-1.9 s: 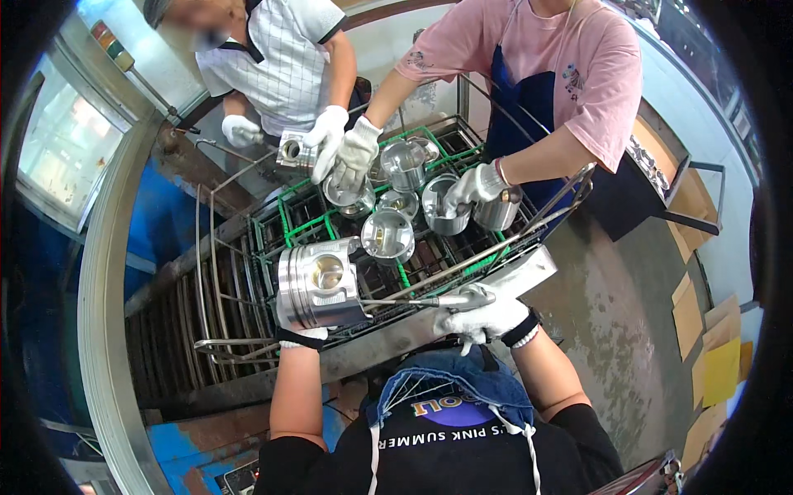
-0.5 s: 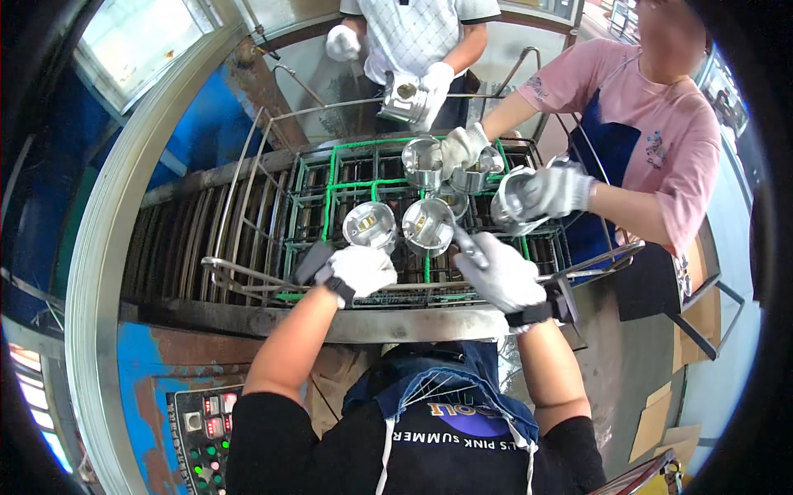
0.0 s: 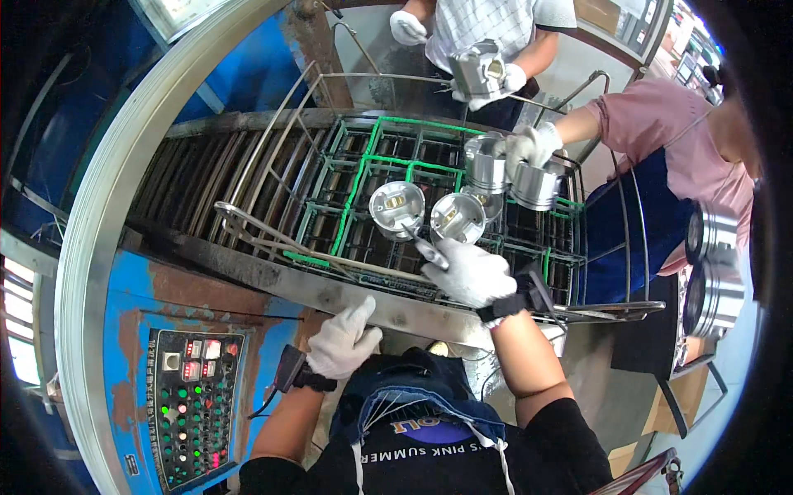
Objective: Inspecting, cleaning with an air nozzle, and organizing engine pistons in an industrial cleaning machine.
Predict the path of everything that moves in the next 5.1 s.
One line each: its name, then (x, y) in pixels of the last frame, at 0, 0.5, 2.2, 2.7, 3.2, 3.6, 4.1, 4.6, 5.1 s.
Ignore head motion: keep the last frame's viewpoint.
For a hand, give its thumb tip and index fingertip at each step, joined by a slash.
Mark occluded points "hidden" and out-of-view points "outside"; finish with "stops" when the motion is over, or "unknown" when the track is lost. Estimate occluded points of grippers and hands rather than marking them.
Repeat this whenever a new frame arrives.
metal air nozzle gun: (429, 251) (540, 301) hidden (46, 369) (46, 369) (46, 369) hidden hidden hidden
left hand: (377, 334)/(367, 297) (248, 394)/(228, 377) (233, 485)/(236, 483) (215, 477)/(208, 478) (231, 476)/(220, 469) (212, 453)/(205, 453) (212, 472)/(212, 464) stops
right hand: (432, 268)/(445, 261) (520, 314)/(529, 320) unknown

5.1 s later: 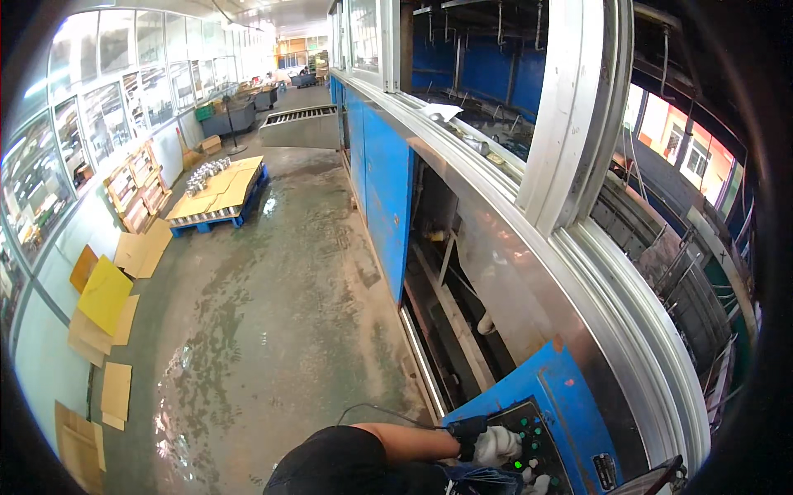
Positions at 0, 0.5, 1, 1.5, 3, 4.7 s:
left hand: (486, 431)/(498, 450) (486, 431)/(496, 450) (483, 427)/(496, 451) (480, 429)/(496, 451) (478, 425)/(487, 447) (506, 447)/(500, 446)

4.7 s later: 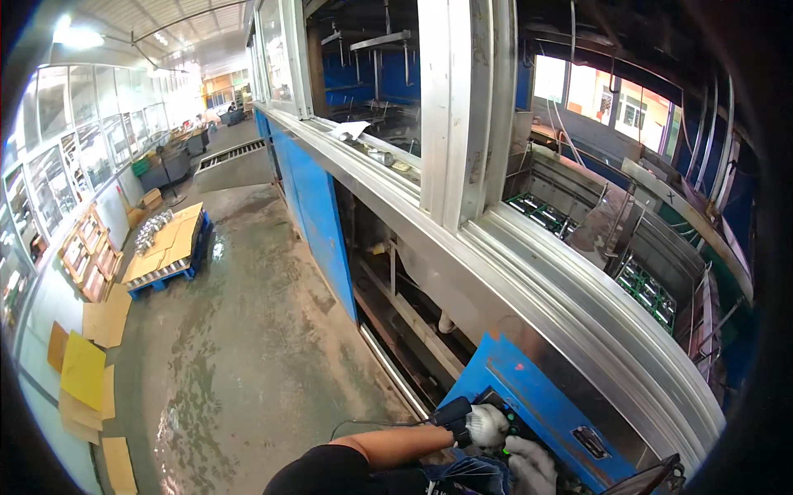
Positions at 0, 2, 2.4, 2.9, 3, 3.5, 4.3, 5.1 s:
left hand: (503, 440)/(497, 440) (506, 442)/(502, 443) (508, 443)/(499, 444) (506, 447)/(498, 447) (502, 441)/(500, 439) (479, 437)/(480, 433) (495, 442)/(499, 432) (510, 425)/(497, 427)
right hand: (525, 461)/(517, 451) (521, 458)/(522, 442) (519, 463)/(526, 444) (523, 453)/(523, 439) (517, 454)/(521, 439) (507, 454)/(513, 437) (497, 433)/(505, 429) (496, 432)/(507, 428)

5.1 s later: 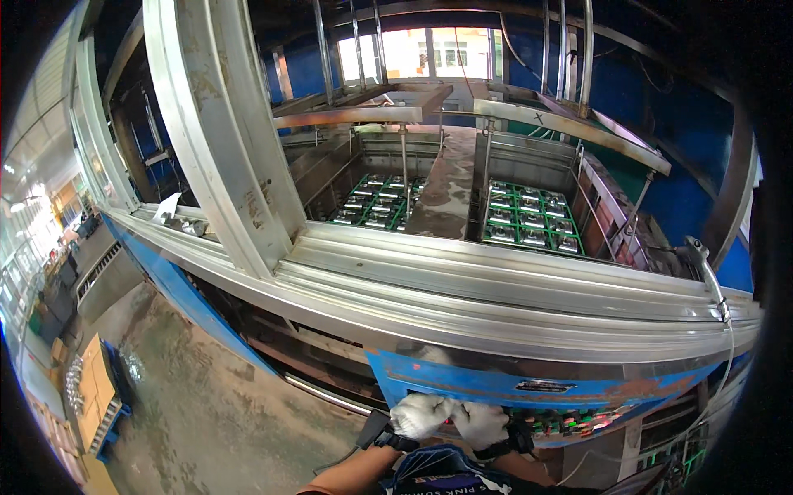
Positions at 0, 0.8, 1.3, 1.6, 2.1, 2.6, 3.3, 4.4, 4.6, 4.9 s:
left hand: (450, 400)/(441, 406) (471, 394)/(468, 391) (470, 393)/(468, 392) (466, 391)/(463, 389) (456, 392)/(461, 389) (451, 388)/(453, 386) stops
right hand: (444, 411)/(452, 399) (472, 423)/(478, 413) (661, 288)/(667, 259) (649, 278)/(653, 260) (649, 280)/(655, 257) (643, 274)/(652, 252) (637, 274)/(648, 250) (642, 276)/(654, 253) stops

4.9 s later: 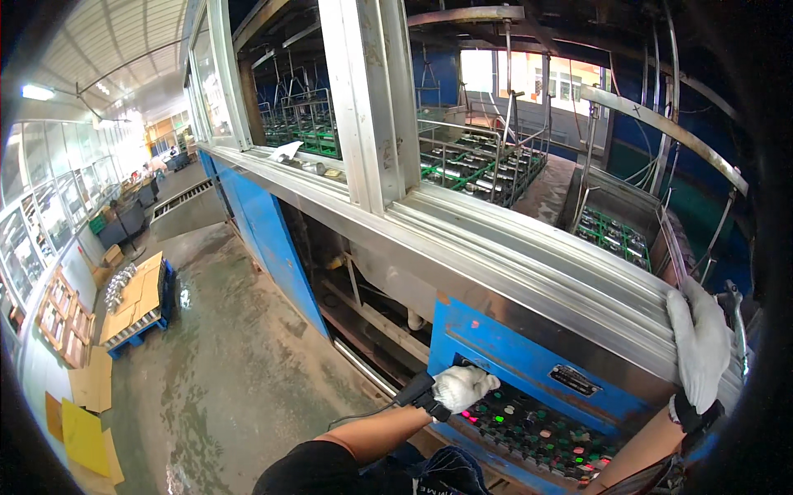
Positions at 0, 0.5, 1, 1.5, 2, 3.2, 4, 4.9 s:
left hand: (491, 378)/(490, 382) (489, 380)/(490, 381) (489, 379)/(486, 385) (488, 380)/(483, 386) (489, 380)/(486, 384) (473, 399)/(485, 382) (482, 405)/(489, 373) (490, 402)/(492, 381)

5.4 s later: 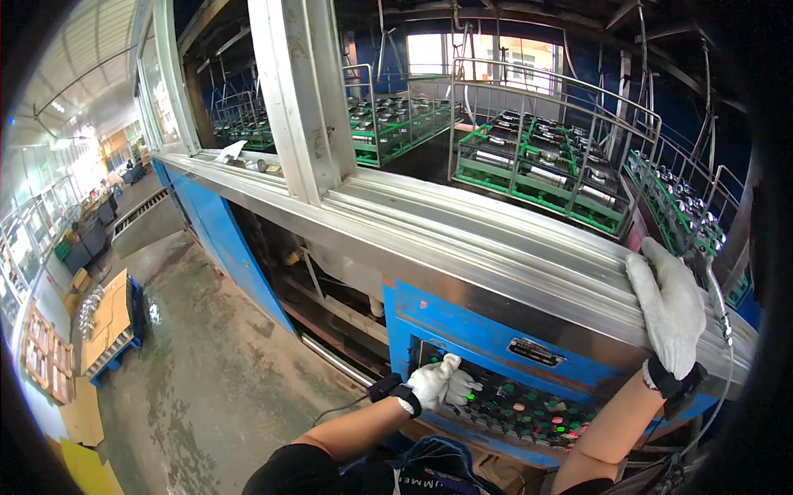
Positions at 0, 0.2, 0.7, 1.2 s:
left hand: (461, 390)/(457, 362) (459, 378)/(456, 360) (456, 353)/(468, 377) (456, 373)/(454, 361)

